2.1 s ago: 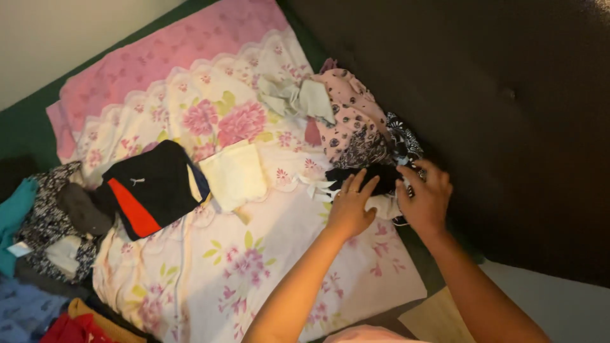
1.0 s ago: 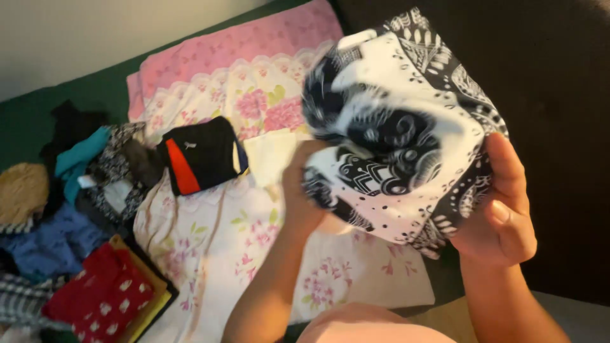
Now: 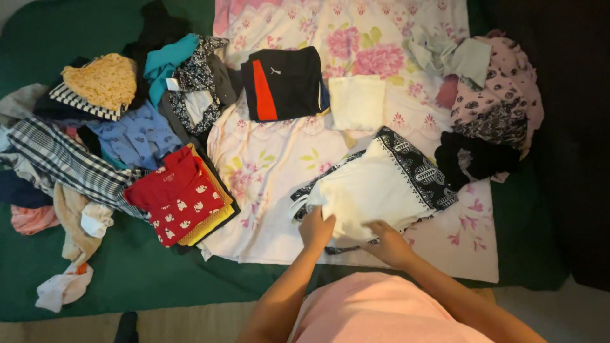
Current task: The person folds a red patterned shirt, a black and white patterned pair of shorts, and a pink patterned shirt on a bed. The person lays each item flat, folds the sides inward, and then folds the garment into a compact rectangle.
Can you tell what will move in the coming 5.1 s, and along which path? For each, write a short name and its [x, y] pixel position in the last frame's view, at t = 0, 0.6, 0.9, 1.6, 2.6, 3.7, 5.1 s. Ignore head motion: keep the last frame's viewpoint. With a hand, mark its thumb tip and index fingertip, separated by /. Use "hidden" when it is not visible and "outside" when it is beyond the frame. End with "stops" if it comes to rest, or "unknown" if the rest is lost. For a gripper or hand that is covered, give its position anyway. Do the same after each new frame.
black and white patterned shorts: [374, 191] [379, 202] [363, 196] [361, 202] [364, 196] [370, 160] [373, 139]
left hand: [334, 216]/[325, 215] [399, 211]/[393, 188] [353, 207]/[337, 177] [310, 196]/[299, 184] [337, 178]/[296, 135] [319, 150]/[322, 151] [296, 155]/[297, 128]
right hand: [360, 247]/[363, 227] [392, 202]/[393, 172] [381, 193]/[367, 174] [311, 255]/[313, 219] [374, 181]/[367, 155] [420, 131]/[411, 138] [450, 140]/[451, 116]

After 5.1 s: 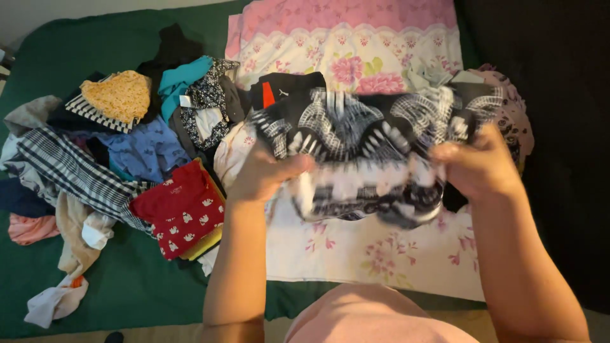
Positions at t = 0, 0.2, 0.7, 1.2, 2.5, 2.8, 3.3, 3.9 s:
black and white patterned shorts: [372, 152] [376, 143] [370, 107] [360, 105] [346, 211] [345, 215] [347, 199] [350, 196]
left hand: [304, 165]/[305, 141] [307, 139]/[307, 120] [289, 66]/[288, 69] [299, 57]/[299, 51] [313, 270]/[304, 271] [309, 280]/[305, 276] [310, 225]/[302, 209] [312, 170]/[310, 164]
right hand: [438, 155]/[438, 134] [451, 120]/[458, 102] [462, 67]/[466, 62] [436, 72]/[442, 64] [379, 275]/[385, 274] [379, 283]/[385, 280] [397, 226]/[403, 210] [381, 171]/[388, 162]

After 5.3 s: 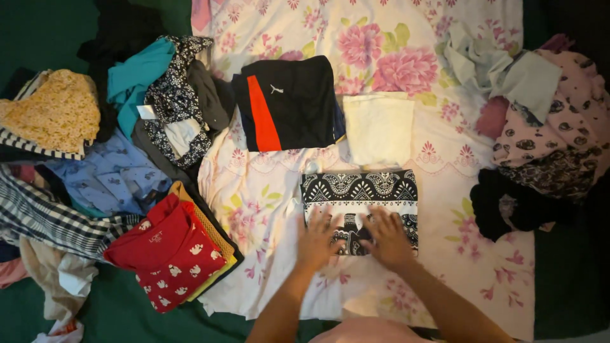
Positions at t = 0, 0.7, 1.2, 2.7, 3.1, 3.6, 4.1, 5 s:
black and white patterned shorts: [359, 208] [367, 219] [374, 179] [347, 210] [351, 209] [347, 205] [348, 199] [334, 205]
left hand: [347, 241]/[342, 215] [358, 208]/[355, 184] [334, 205]/[326, 195] [321, 206]/[302, 192] [318, 208]/[304, 195] [353, 234]/[352, 214] [353, 222]/[346, 190] [309, 205]/[300, 205]
right hand: [359, 242]/[359, 214] [375, 254]/[368, 259] [398, 212]/[404, 191] [385, 207]/[388, 213] [390, 203]/[390, 210] [358, 230]/[354, 208] [356, 228]/[354, 201] [365, 204]/[371, 204]

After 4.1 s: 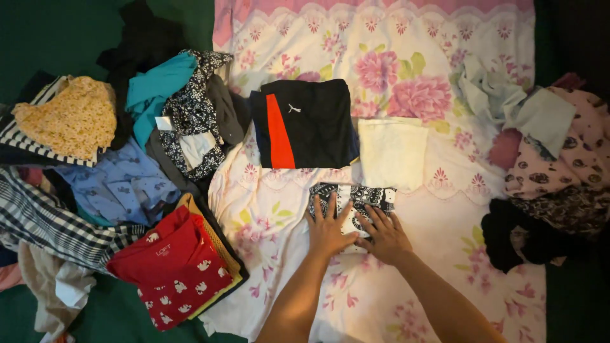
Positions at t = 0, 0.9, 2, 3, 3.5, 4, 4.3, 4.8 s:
black and white patterned shorts: [353, 212] [340, 217] [293, 101] [308, 117] stops
pink patterned shirt with black hem: [562, 171] [562, 171] [562, 171] [562, 171] [556, 166] [550, 188] [482, 230] [430, 230]
left hand: [356, 236]/[351, 203] [315, 215]/[305, 215] [291, 143]/[288, 107] [411, 210]/[415, 185] [531, 236]/[545, 221] [497, 261]/[460, 219] [370, 278]/[350, 260] [319, 273]/[286, 264]
right hand: [358, 242]/[357, 214] [371, 218]/[376, 218] [309, 137]/[299, 102] [461, 243]/[471, 230] [537, 238]/[550, 225] [483, 329]/[480, 307] [435, 287]/[436, 275] [384, 323]/[387, 291]

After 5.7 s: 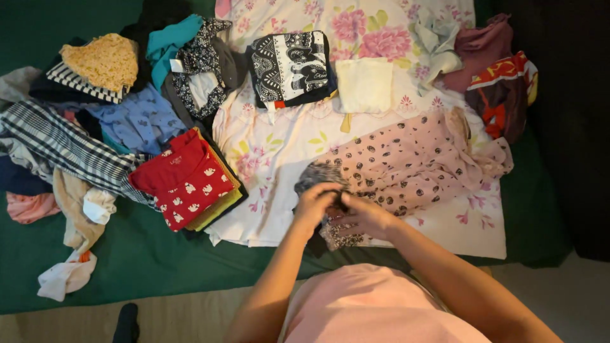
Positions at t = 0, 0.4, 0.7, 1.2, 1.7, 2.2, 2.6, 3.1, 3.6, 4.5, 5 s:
pink patterned shirt with black hem: [410, 171] [411, 170] [413, 174] [351, 171] [359, 176] [321, 126] [318, 137] [349, 167] [344, 165] [342, 161] [353, 168]
left hand: [336, 196]/[340, 186] [337, 200]/[317, 163] [345, 202]/[328, 176] [305, 170]/[297, 156] [285, 163]/[285, 150] [221, 101]/[225, 40] [416, 121]/[420, 67] [293, 232]/[277, 218] [317, 232]/[314, 215] [281, 219]/[277, 221] [283, 227]/[280, 238]
right hand: [342, 193]/[336, 201] [349, 170]/[350, 168] [356, 167]/[357, 163] [388, 141]/[393, 111] [406, 139]/[384, 116] [407, 150]/[389, 121] [471, 117]/[476, 120] [412, 198]/[449, 186] [385, 231]/[381, 208] [412, 211]/[416, 206] [430, 242]/[441, 247]

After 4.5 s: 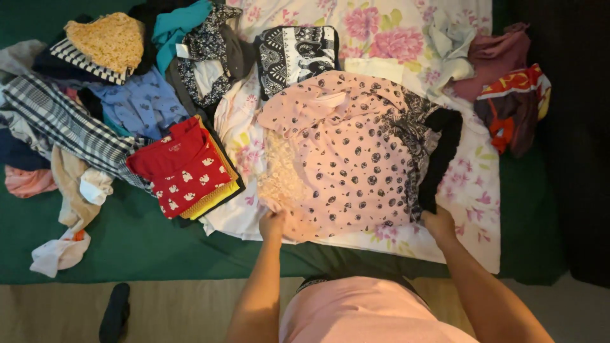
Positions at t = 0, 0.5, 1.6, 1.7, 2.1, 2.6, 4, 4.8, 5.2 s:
pink patterned shirt with black hem: [351, 157] [363, 165] [406, 56] [413, 42] [378, 142] [363, 171] [361, 153] stops
left hand: [286, 211]/[281, 213] [289, 220]/[284, 230] [246, 31]/[260, 27] [231, 38]/[244, 20] [274, 184]/[282, 186] [275, 231]/[273, 236] [281, 189]/[270, 194] [288, 163]/[283, 154] [317, 120]/[318, 101]
right hand: [420, 214]/[424, 210] [435, 247]/[445, 252] [592, 79]/[570, 55] outside/[596, 63] [495, 214]/[488, 204] [453, 259]/[460, 261] [453, 210]/[461, 216] [448, 183]/[458, 174] [436, 142]/[439, 135]

